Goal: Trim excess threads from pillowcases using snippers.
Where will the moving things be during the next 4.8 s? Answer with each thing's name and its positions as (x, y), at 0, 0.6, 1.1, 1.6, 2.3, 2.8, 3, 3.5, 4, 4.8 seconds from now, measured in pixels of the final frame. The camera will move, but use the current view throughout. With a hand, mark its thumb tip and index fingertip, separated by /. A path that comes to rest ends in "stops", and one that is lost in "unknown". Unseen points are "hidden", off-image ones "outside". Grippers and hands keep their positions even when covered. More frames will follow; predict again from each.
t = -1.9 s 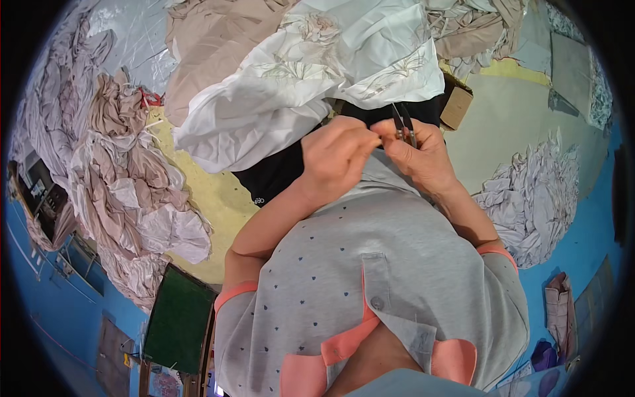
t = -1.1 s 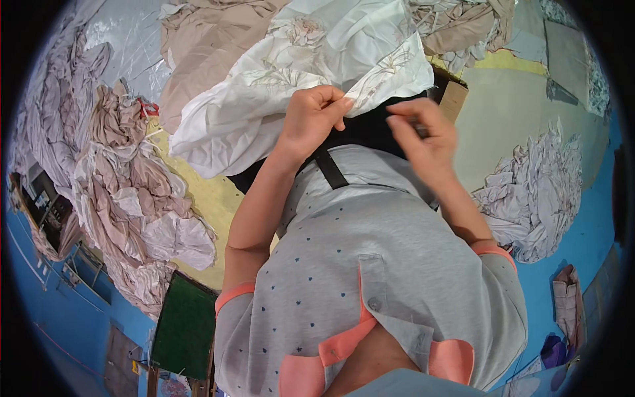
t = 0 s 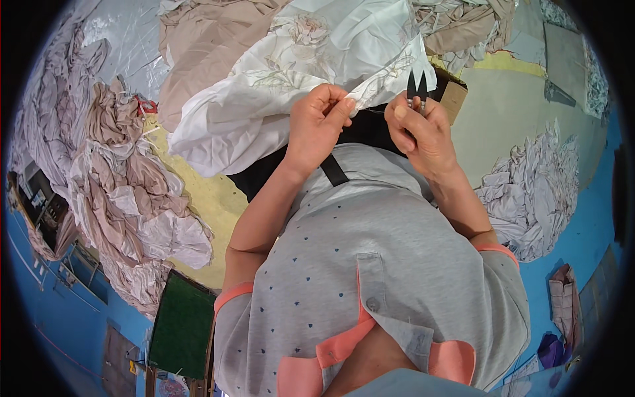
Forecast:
black thread snippers: (417, 95) (386, 142) (385, 158) (368, 132) (366, 132) (400, 134) (455, 113) (391, 121) (405, 107) (391, 145)
left hand: (355, 101)/(352, 103) (350, 122)/(353, 118) (359, 121)/(366, 125) (354, 132)/(357, 140) (354, 134)/(357, 140) (375, 152)/(375, 162) (359, 122)/(360, 114) (355, 109)/(352, 119) (353, 109)/(354, 118) (354, 136)/(354, 135)
right hand: (399, 107)/(409, 127) (366, 157)/(372, 157) (365, 160)/(372, 154) (378, 128)/(367, 148) (374, 129)/(367, 147) (380, 146)/(381, 143) (435, 114)/(434, 113) (372, 123)/(376, 110) (383, 114)/(387, 120) (377, 149)/(376, 146)

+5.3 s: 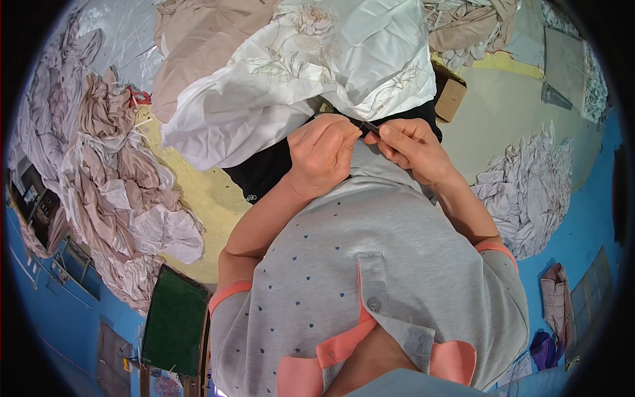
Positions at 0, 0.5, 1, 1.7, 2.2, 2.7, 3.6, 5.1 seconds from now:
black thread snippers: (371, 127) (382, 123) (497, 123) (439, 91) (350, 78) outside outside hidden
white and beige embroidered pillowcase: (292, 67) (293, 61) (293, 61) (290, 33) (278, 34) (219, 4) (239, 19) outside
left hand: (356, 129)/(350, 129) (357, 134)/(354, 133) (456, 148)/(464, 140) (366, 102)/(356, 73) (300, 99)/(273, 43) (218, 3)/outside outside (125, 17)/outside
right hand: (382, 128)/(369, 143) (384, 134)/(372, 138) (478, 119)/(475, 124) (429, 78)/(423, 57) (323, 88)/(309, 85) outside (307, 121)/(314, 118) outside

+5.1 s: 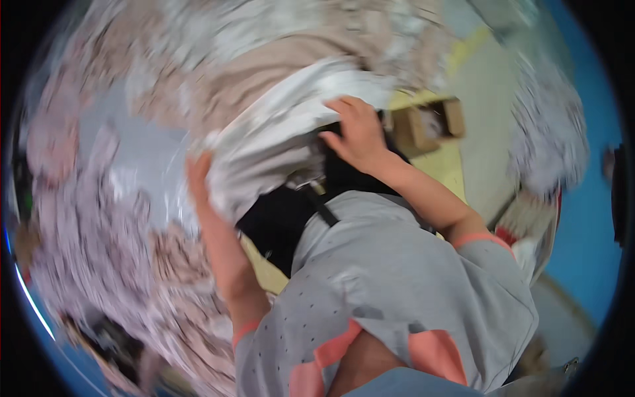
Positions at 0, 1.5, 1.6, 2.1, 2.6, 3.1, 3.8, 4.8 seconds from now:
black thread snippers: hidden (178, 251) (174, 246) (214, 210) (287, 160) (296, 142) (292, 111) (351, 110)
white and beige embroidered pillowcase: (288, 99) (274, 170) (270, 173) (282, 165) (263, 171) (249, 172) (235, 169) (276, 151)
left hand: (222, 176)/(208, 156) (190, 252)/(183, 241) (185, 243)/(180, 234) (231, 217)/(226, 216) (193, 226)/(195, 224) (182, 237)/(184, 235) (187, 234)/(190, 232) (180, 223)/(180, 221)
right hand: (331, 131)/(332, 104) (348, 131)/(337, 112) (339, 131)/(331, 115) (236, 206)/(226, 198) (279, 176)/(274, 165) (287, 155)/(287, 152) (284, 125)/(288, 125) (350, 130)/(359, 122)

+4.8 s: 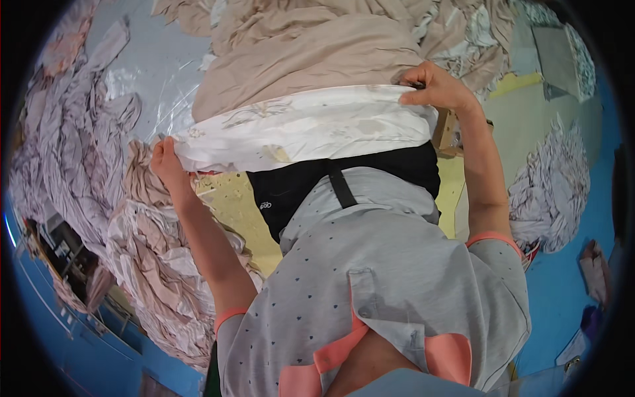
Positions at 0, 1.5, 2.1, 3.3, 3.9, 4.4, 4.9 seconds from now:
black thread snippers: (413, 84) (431, 54) (470, 82) (446, 86) (483, 131) (520, 171) (517, 173)
white and beige embroidered pillowcase: (313, 91) (360, 64) (373, 61) (387, 66) (367, 85) (385, 93) (422, 101)
left hand: (169, 138)/(170, 137) (356, 66)/(356, 56) (387, 81)/(386, 81) (404, 98)/(406, 89) (390, 155)/(408, 147) (423, 168)/(429, 159) (369, 118)/(365, 113)
right hand: (404, 104)/(415, 100) (418, 60)/(416, 59) (456, 74)/(451, 69) (436, 89)/(432, 74) (469, 123)/(469, 118) (514, 153)/(515, 151) (506, 154)/(507, 157)

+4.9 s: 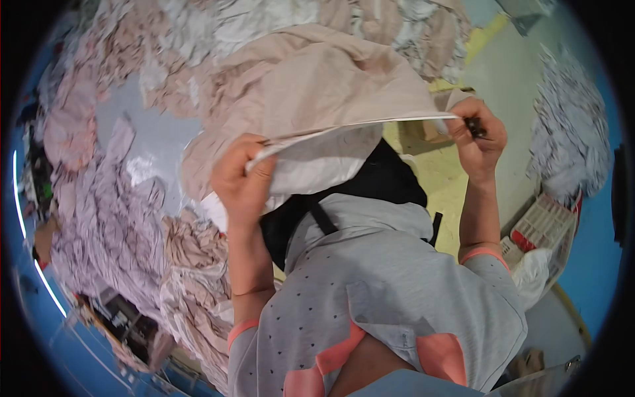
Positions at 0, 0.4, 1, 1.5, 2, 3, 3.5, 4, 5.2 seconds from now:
black thread snippers: (474, 127) (382, 97) (388, 95) (396, 87) (372, 139) (351, 160) (350, 161) (350, 158) (445, 118)
white and beige embroidered pillowcase: (313, 117) (274, 127) (277, 131) (272, 132) (263, 138) (265, 141) (268, 139) (271, 138) hidden
left hand: (276, 155)/(270, 153) (284, 149)/(271, 130) (312, 140)/(300, 136) (305, 142)/(298, 131) (303, 154)/(305, 148) (324, 168)/(324, 163) (329, 168)/(329, 163) (330, 169)/(331, 162) unknown
right hand: (450, 113)/(454, 117) (366, 107)/(373, 106) (372, 103)/(378, 104) (377, 93)/(378, 91) (363, 144)/(356, 123) (351, 166)/(349, 146) (354, 166)/(353, 150) (356, 165)/(355, 153) (425, 118)/(424, 111)

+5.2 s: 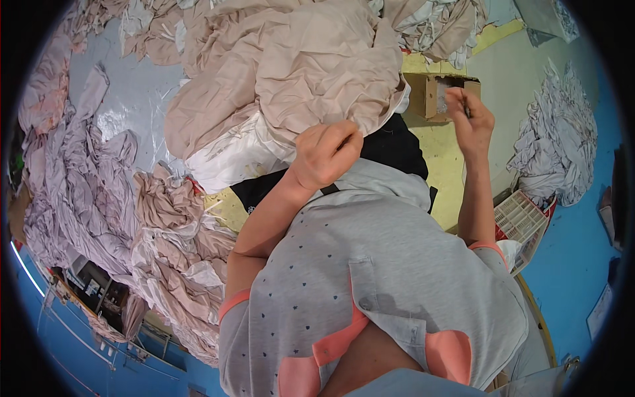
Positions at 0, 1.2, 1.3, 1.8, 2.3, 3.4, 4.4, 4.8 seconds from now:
black thread snippers: (466, 108) (396, 134) (402, 136) (409, 101) (409, 94) (390, 91) (395, 68) (391, 70)
white and beige embroidered pillowcase: hidden (289, 93) (287, 94) (285, 91) (283, 93) (291, 83) (288, 74) (284, 73)
right hand: (447, 102)/(447, 96) (387, 133)/(382, 118) (392, 130)/(389, 121) (391, 107)/(396, 103) (385, 95)/(388, 90) (372, 109)/(368, 94) (381, 73)/(376, 73) (369, 81)/(372, 75)

